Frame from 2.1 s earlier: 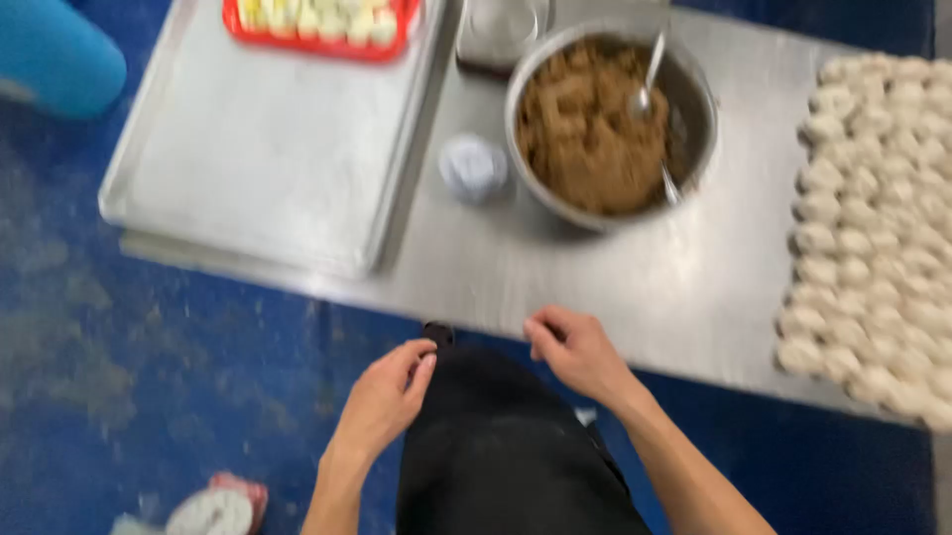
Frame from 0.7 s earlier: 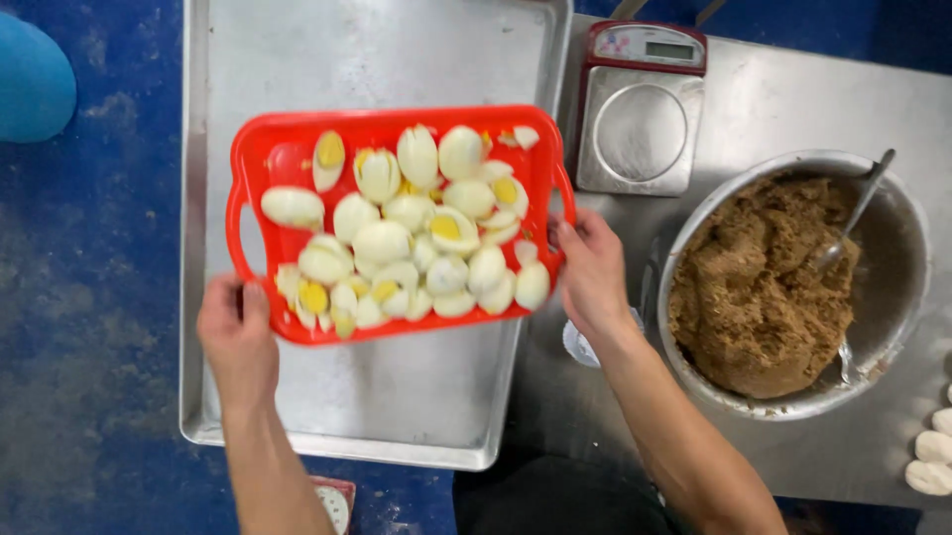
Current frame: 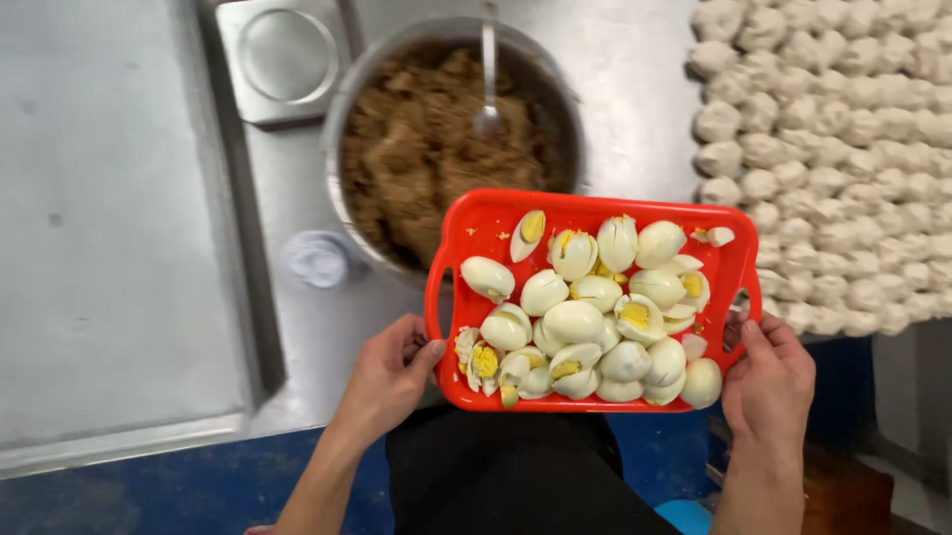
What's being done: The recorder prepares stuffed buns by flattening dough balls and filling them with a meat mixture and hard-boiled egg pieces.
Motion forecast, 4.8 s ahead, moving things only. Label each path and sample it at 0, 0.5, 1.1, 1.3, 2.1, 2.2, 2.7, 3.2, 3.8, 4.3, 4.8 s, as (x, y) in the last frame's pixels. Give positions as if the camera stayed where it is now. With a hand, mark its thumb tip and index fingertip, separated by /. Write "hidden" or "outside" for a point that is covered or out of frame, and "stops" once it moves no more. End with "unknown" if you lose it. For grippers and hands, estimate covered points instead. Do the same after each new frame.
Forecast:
red plastic tray of boiled eggs: (592, 300) (627, 317) (607, 291) (597, 283) (582, 202) (587, 186) (592, 175) (614, 218) stops
steel bowl of meat filling: (454, 152) (454, 152) (442, 210) (429, 192) (403, 261) (400, 269) (391, 279) (384, 294) (340, 314) stops
red and silver digital scale: (283, 49) (283, 49) (283, 49) (283, 49) (283, 49) (283, 49) (283, 49) (283, 49) (283, 49) (137, 165) (118, 178)
left hand: (443, 344)/(444, 347) (510, 349)/(505, 353) (437, 328)/(440, 305) (402, 318)/(406, 313) (375, 373)/(383, 363) (378, 377)/(386, 368) (377, 375)/(387, 365) (379, 381)/(390, 369) (415, 408)/(432, 403) (347, 432)/(354, 439) (286, 440)/(311, 450)
right hand: (751, 322)/(744, 311) (727, 305)/(717, 304) (718, 293)/(711, 289) (708, 285)/(701, 283) (701, 189)/(695, 191) (697, 170)/(692, 172) (721, 183)/(721, 166) (680, 240)/(677, 216) (200, 130)/(205, 30) (263, 117)/(320, 66) (244, 103)/(289, 100)

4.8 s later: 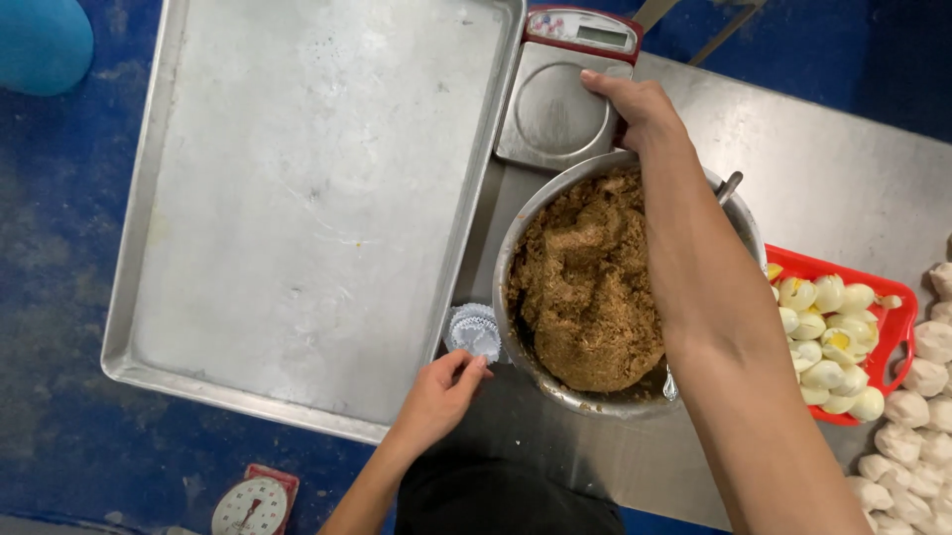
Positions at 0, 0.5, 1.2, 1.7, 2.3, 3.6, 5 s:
steel bowl of meat filling: (628, 282) (628, 282) (628, 282) (664, 248) (655, 256) (720, 256) hidden
red and silver digital scale: (567, 92) (551, 51) (425, 24) (425, 24) (425, 24) (425, 24) hidden
left hand: (482, 358)/(486, 378) (480, 386)/(468, 402) (539, 359)/(544, 368) (541, 312)/(558, 334) (531, 295)/(548, 314) (663, 498)/(670, 485) outside
right hand: (585, 78)/(599, 91) (599, 10)/(602, 9) outside/(461, 2) (748, 352)/(733, 339) (755, 354)/(747, 341) outside outside

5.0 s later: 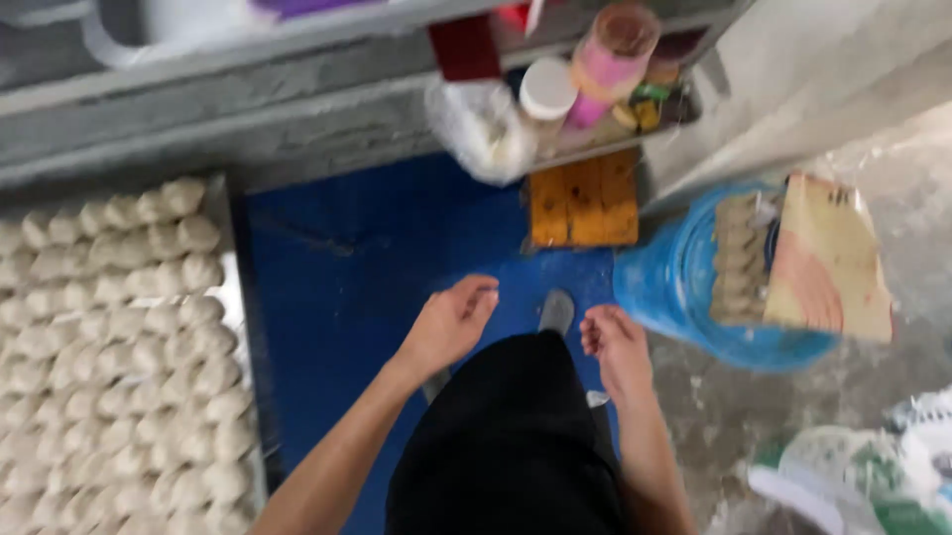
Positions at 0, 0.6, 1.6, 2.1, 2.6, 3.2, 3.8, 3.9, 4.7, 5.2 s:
small square orange container: hidden hidden hidden hidden outside outside (733, 40) (698, 89) outside outside
left hand: (492, 302)/(492, 289) (615, 287)/(607, 275) (743, 52)/(734, 58) outside/(697, 3) outside (706, 1)/(690, 9) (649, 130)/(636, 139) (641, 160)/(622, 163) outside outside
right hand: (595, 316)/(587, 319) (721, 183)/(710, 186) (730, 21)/(736, 25) outside/(739, 7) (776, 41)/(774, 46) (774, 76)/(768, 79) (730, 128)/(726, 132) (710, 140)/(708, 145) (445, 491)/(473, 513) outside

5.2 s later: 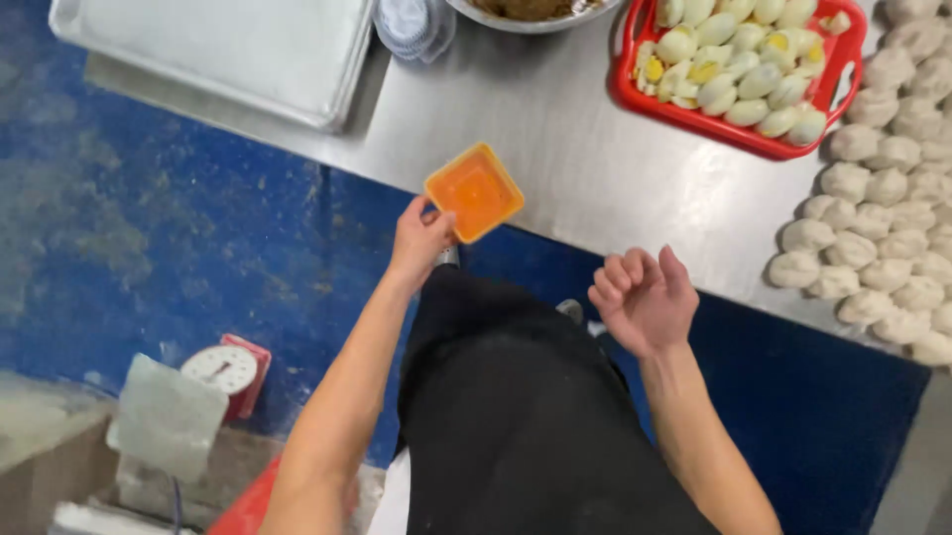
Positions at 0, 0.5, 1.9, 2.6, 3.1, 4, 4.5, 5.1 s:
small square orange container: (474, 192) (394, 95) outside outside outside outside outside (189, 55)
large metal baking tray: (216, 42) (216, 42) (216, 42) outside outside outside stops
left hand: (451, 214)/(446, 194) (413, 152)/(410, 144) (249, 60)/(251, 68) (252, 92)/(216, 96) (252, 64)/(216, 71) (238, 42)/(238, 51) (250, 29)/(256, 42) (190, 92)/(200, 103)
right hand: (669, 261)/(639, 299) (524, 207)/(511, 221) (420, 207)/(426, 205) (416, 181)/(424, 181) (420, 178)/(429, 177) (437, 171)/(447, 169) (445, 155)/(455, 153) (431, 145)/(441, 144)

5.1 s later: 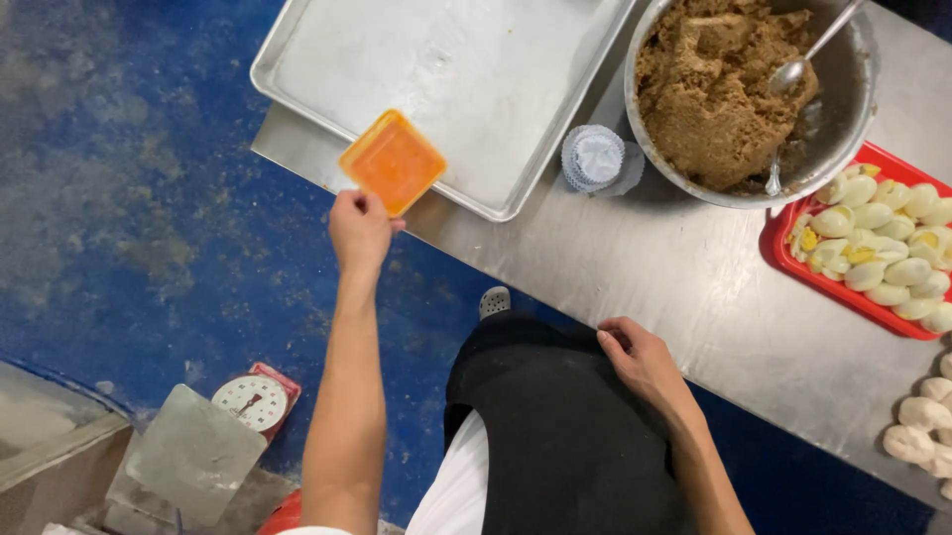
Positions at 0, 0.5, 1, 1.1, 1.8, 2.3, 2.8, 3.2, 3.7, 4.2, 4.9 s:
small square orange container: (391, 162) (348, 186) (340, 185) (342, 186) (352, 187) (339, 178) stops
large metal baking tray: (446, 67) (446, 67) (435, 65) (439, 65) (439, 62) (455, 42) (468, 85) stops
left hand: (373, 191)/(374, 199) (337, 212)/(340, 216) (343, 212)/(344, 209) (344, 213)/(348, 211) (348, 218)/(353, 229) (346, 252)/(359, 253) (436, 382)/(424, 384) (377, 446)/(375, 442) (261, 447)/(261, 440) (175, 398)/(198, 406) (241, 364)/(235, 364)
right hand: (602, 334)/(602, 325) (594, 330)/(594, 321) (503, 199)/(514, 187) (507, 204)/(518, 187) (506, 194)/(508, 187) (503, 191)/(508, 182) (463, 194)/(475, 180) (455, 301)/(459, 283) (224, 386)/(228, 375) (226, 382)/(227, 366) (258, 494)/(288, 460)

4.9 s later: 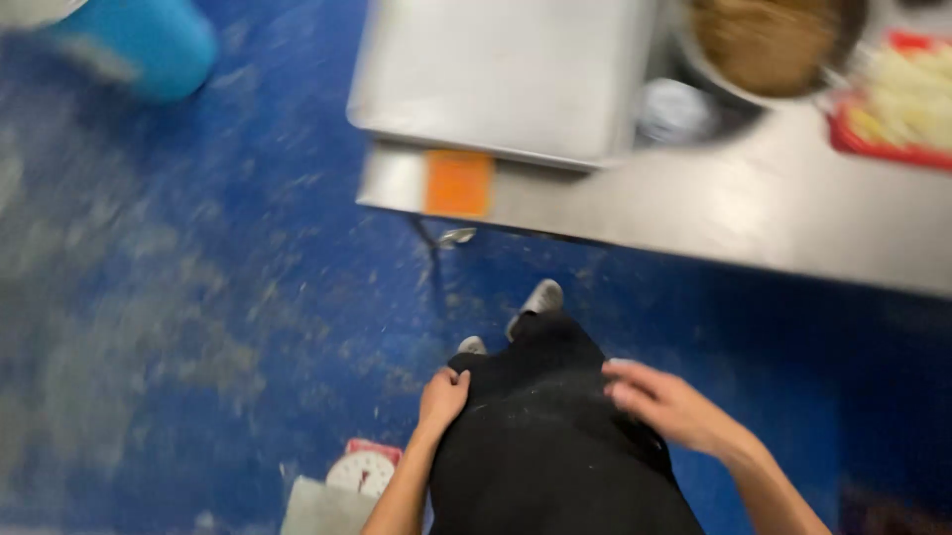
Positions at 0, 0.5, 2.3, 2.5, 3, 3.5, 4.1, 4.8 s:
red plastic tray of boiled eggs: (900, 97) (900, 97) (900, 97) (900, 97) (900, 97) (900, 97) (799, 90) (932, 83)
clump of white dough balls: hidden hidden outside outside outside outside outside (925, 184)
left hand: (468, 371)/(457, 380) (836, 409)/(825, 405) outside outside outside (932, 189)/(891, 178) (781, 142)/(770, 146) (933, 184)/(917, 159)
right hand: (617, 392)/(606, 372) (944, 377)/(902, 349) outside outside outside outside outside outside

